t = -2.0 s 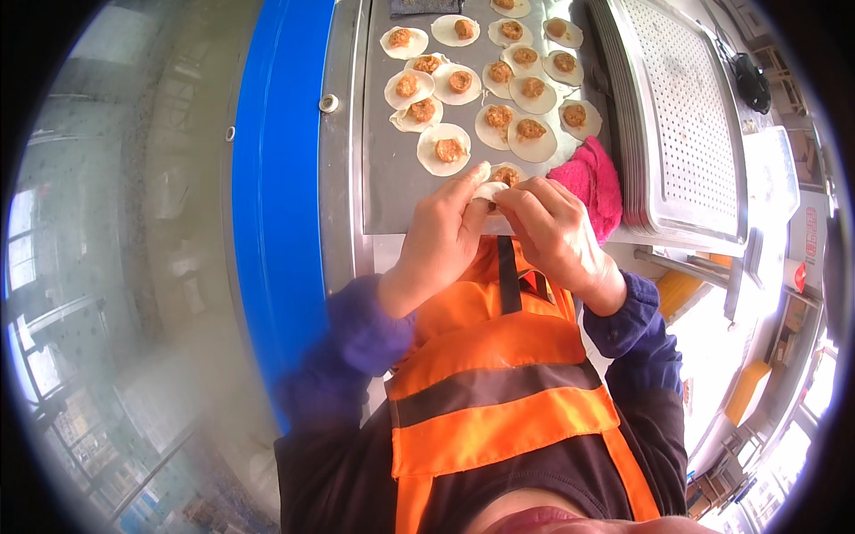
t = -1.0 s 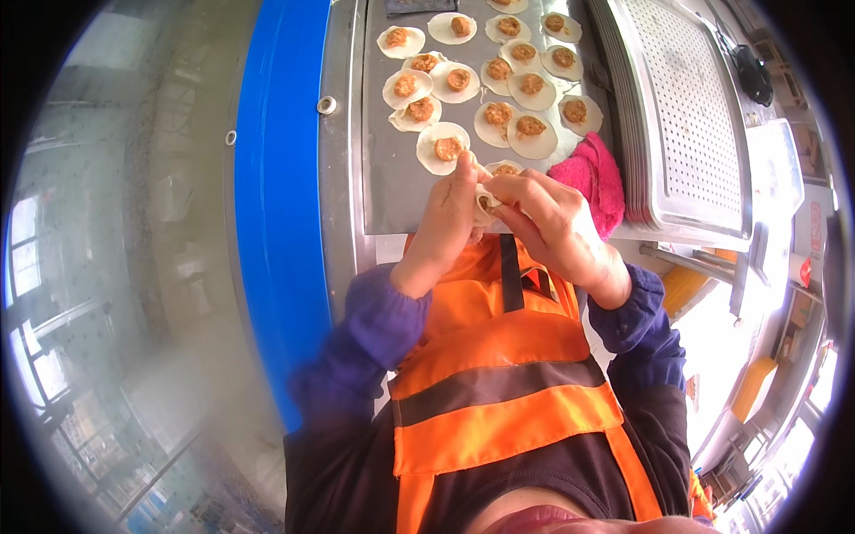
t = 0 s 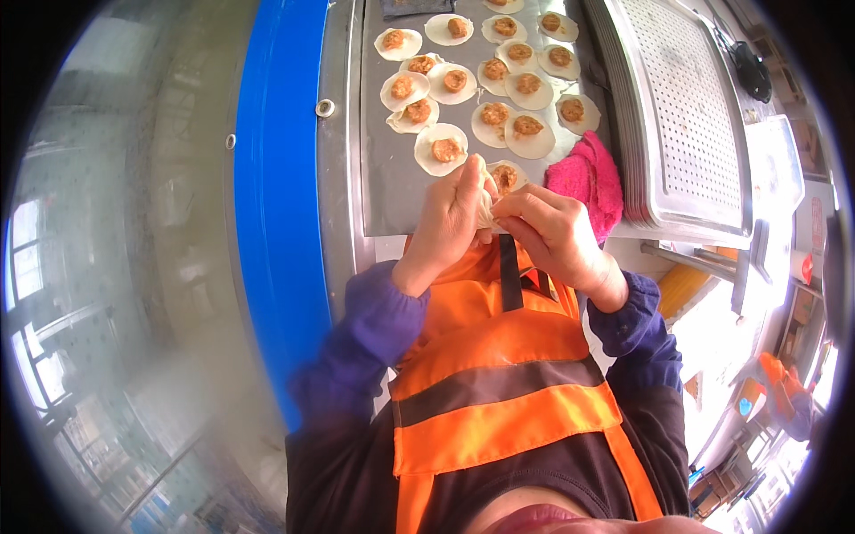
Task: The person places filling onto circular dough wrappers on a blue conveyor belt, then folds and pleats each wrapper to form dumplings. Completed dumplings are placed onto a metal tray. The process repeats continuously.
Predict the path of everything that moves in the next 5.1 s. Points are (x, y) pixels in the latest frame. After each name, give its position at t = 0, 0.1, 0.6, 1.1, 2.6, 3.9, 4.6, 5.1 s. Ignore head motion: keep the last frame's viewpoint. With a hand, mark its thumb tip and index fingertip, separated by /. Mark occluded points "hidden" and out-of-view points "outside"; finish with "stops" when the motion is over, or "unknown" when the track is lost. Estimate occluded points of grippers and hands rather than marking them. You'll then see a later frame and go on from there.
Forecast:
meat-filled dumpling: (486, 210) (486, 208) (494, 197) (535, 141) outside stops
dumpling wrapper with filling: (441, 148) (441, 148) (441, 148) (441, 148) (443, 154) (454, 161) (439, 195) (455, 196)
left hand: (468, 155)/(495, 204) (466, 148)/(495, 200) (486, 148)/(504, 188) (501, 102)/(546, 128) (447, 153)/(417, 142) (436, 149)/(454, 142) (451, 198)/(449, 181) (451, 189)/(455, 178)
right hand: (505, 220)/(505, 209) (508, 221)/(506, 211) (521, 214)/(520, 201) (528, 180)/(530, 118) (573, 181)/(568, 160) (509, 170)/(501, 164) (461, 177)/(459, 170) (481, 180)/(479, 167)

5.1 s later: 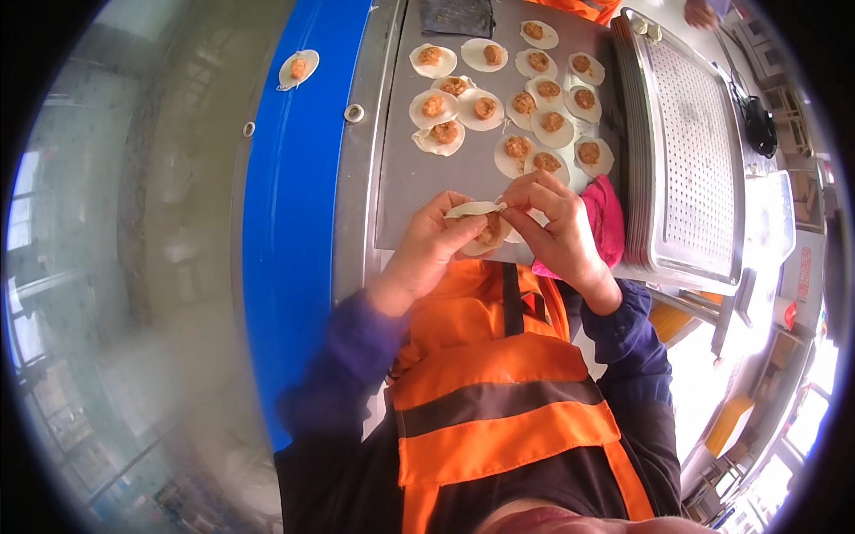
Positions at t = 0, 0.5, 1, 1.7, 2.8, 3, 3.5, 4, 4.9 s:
dumpling wrapper with filling: (482, 226) (481, 233) (454, 258) (457, 281) (499, 223) (497, 230) (496, 224) (499, 229) (499, 243)
dumpling wrapper with filling: (298, 68) (298, 68) (298, 68) (278, 215) (446, 194) stops
left hand: (478, 218)/(480, 207) (484, 223)/(487, 209) (341, 183)/(330, 169) (287, 218)/(278, 209) (495, 221)/(501, 199) (491, 226)/(495, 206) (491, 224)/(498, 207) (484, 231)/(490, 203) (481, 196)/(510, 225)
right hand: (508, 213)/(508, 201) (507, 223)/(506, 213) (494, 228)/(487, 228) (486, 250)/(480, 254) (523, 230)/(523, 213) (523, 231)/(523, 217) (520, 235)/(522, 229) (515, 240)/(517, 224) (516, 248)/(519, 238)

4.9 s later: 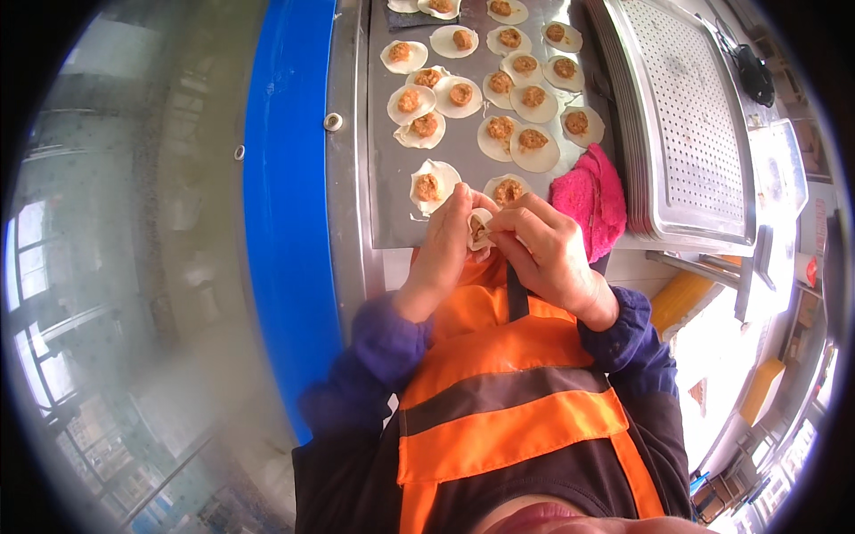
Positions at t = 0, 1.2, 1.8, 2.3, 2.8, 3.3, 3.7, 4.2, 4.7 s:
left hand: (456, 184)/(493, 209) (464, 175)/(500, 200) (461, 176)/(484, 205) (454, 184)/(477, 214) (456, 176)/(482, 210) (462, 181)/(478, 215) (457, 179)/(480, 207) (460, 176)/(485, 209) (485, 163)/(508, 204)

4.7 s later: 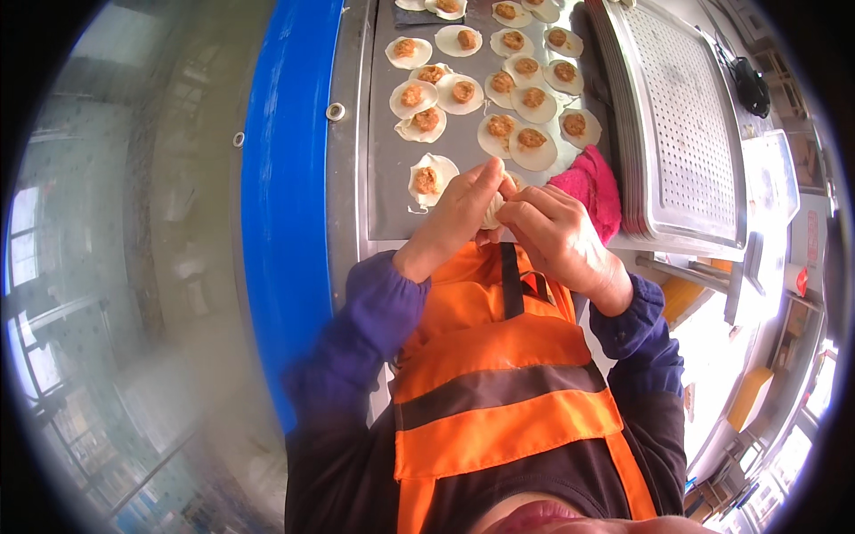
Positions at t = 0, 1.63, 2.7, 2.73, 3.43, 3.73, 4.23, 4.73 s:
dumpling wrapper with filling: (432, 180) (432, 180) (486, 211) (487, 211) (496, 218) (496, 221) (487, 210) (488, 214)
left hand: (490, 155)/(508, 196) (387, 157)/(388, 158) (491, 215)/(489, 194) (490, 214)/(488, 195) (495, 213)/(494, 197) (495, 213)/(487, 196) (494, 210)/(490, 193) (495, 211)/(495, 196)
right hand: (514, 223)/(509, 210) (652, 32)/(649, 12) (506, 188)/(496, 189) (507, 189)/(498, 191) (514, 210)/(516, 205) (511, 212)/(512, 206) (514, 204)/(512, 196) (516, 209)/(514, 199)

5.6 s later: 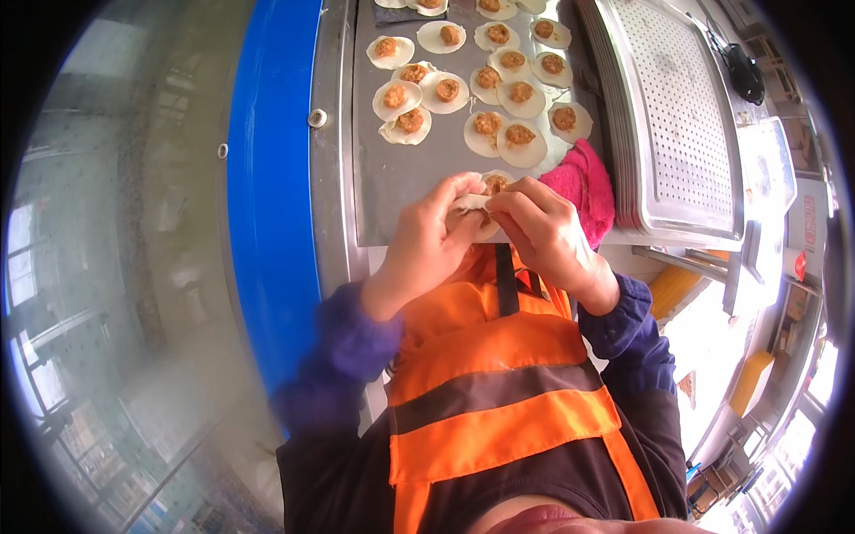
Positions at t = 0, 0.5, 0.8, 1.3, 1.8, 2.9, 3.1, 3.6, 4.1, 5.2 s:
dumpling wrapper with filling: (476, 214) (481, 206) (479, 198) (471, 211) (475, 217) (473, 207) (477, 212) (481, 205) (487, 211) (540, 144)
left hand: (477, 211)/(482, 189) (474, 209)/(481, 160) (472, 206)/(479, 148) (435, 159)/(487, 182) (456, 166)/(492, 196) (453, 164)/(478, 203) (461, 172)/(482, 209) (456, 162)/(485, 195) (473, 173)/(495, 211) (502, 116)/(548, 138)
right hand: (501, 216)/(499, 206) (497, 211)/(493, 198) (495, 212)/(495, 200) (493, 217)/(492, 205) (492, 219)/(485, 210) (493, 217)/(495, 209) (497, 221)/(499, 213) (501, 217)/(499, 206) (505, 221)/(504, 212) (526, 189)/(529, 147)

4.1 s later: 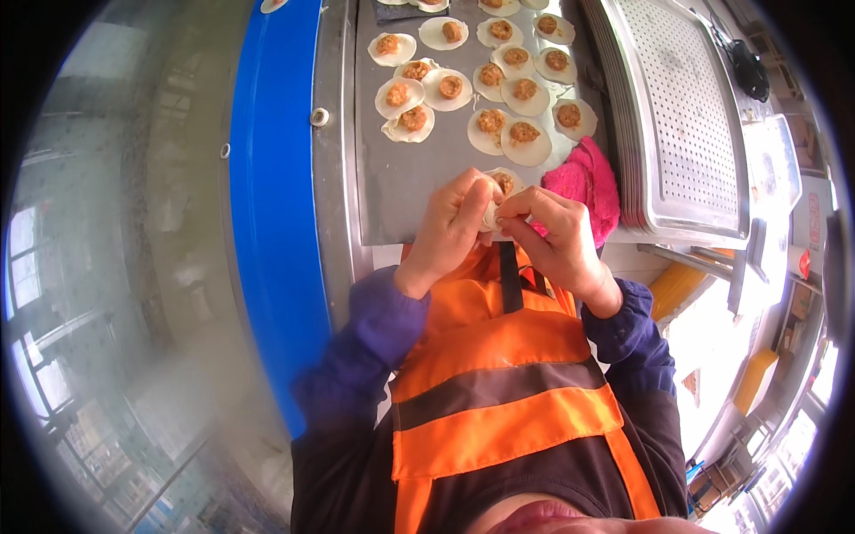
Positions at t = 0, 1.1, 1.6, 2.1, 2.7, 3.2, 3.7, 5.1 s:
dumpling wrapper with filling: (490, 215) (549, 141) (541, 134) (553, 139) (661, 57) (673, 18) (678, 13) (659, 3)
dumpling wrapper with filling: (274, 4) (274, 4) (274, 4) (274, 4) (258, 210) (264, 269) (273, 306) (416, 258)
left hand: (477, 174)/(499, 211) (506, 114)/(553, 137) (521, 115)/(553, 140) (378, 145)/(370, 137) (248, 224)/(240, 220) (254, 285)/(247, 286) (265, 322)/(263, 319) (465, 231)/(471, 211)
right hand: (510, 221)/(508, 212) (531, 189)/(534, 146) (550, 181)/(549, 163) (553, 169)/(554, 126) (647, 60)/(653, 46) (665, 20)/(672, 12) (674, 8)/outside (490, 223)/(486, 213)

